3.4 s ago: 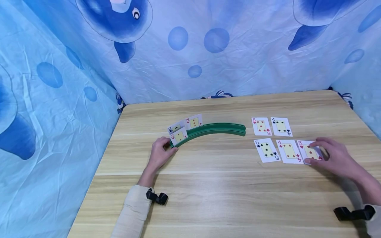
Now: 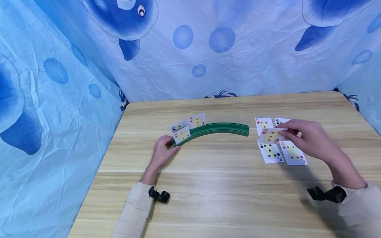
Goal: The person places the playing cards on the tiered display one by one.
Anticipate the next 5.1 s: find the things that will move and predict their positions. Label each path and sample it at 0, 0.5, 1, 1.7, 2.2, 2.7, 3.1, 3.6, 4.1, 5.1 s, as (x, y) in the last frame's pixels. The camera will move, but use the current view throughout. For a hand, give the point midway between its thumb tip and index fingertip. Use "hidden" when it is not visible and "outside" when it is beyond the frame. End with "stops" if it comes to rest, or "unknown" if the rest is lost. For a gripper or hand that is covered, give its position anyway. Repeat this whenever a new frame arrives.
three of hearts playing card: (271, 136) (249, 129) (226, 121) (204, 122) (199, 126) stops
right hand: (278, 134) (253, 124) (228, 116) (205, 117) (199, 121) (198, 124) (201, 121) (213, 116) (237, 115) (277, 119)

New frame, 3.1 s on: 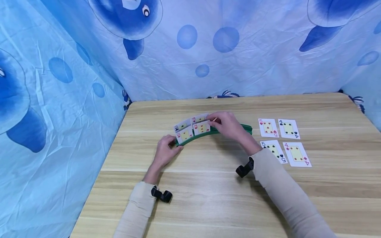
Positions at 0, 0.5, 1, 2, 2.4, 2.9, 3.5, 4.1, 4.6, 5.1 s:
right hand: (204, 121) (216, 116) (240, 115) (281, 120) (284, 125) (283, 129) (283, 131) (283, 128) (288, 125) (294, 125)

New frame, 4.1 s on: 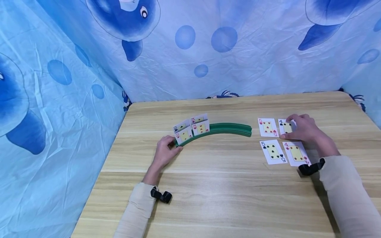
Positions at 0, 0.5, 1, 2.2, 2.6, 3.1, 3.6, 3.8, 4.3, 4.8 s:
four of clubs playing card: (288, 128) (291, 126) (294, 127) (292, 122) (278, 115) (255, 112) (237, 113) (231, 114) (220, 113) (217, 116)
right hand: (283, 128) (288, 124) (294, 124) (297, 118) (285, 112) (259, 108) (240, 108) (234, 108) (223, 108) (219, 111)

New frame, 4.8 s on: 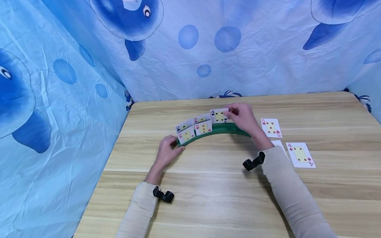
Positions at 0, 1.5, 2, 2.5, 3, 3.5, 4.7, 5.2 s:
right hand: (222, 111) (224, 112) (243, 111) (264, 121) (280, 130) (289, 142) (294, 158) (294, 157)

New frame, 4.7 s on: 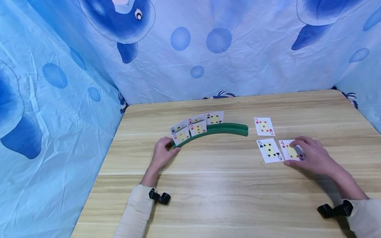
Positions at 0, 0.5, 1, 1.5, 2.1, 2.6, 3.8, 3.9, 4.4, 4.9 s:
four of diamonds playing card: (292, 151) (292, 151) (297, 151) (302, 151) (304, 150) (297, 142) (246, 118) (241, 118) (224, 120) (218, 124)
right hand: (286, 156) (286, 155) (293, 149) (302, 149) (309, 147) (303, 139) (250, 114) (245, 113) (226, 115) (220, 120)

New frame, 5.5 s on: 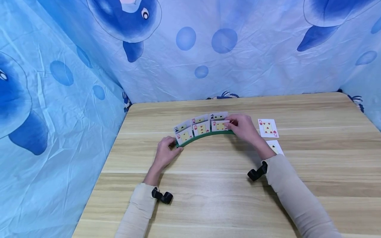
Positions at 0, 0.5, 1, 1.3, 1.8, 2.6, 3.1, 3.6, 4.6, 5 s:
right hand: (222, 123) (228, 121) (253, 115) (266, 115) (277, 118) (264, 128) (263, 129) stops

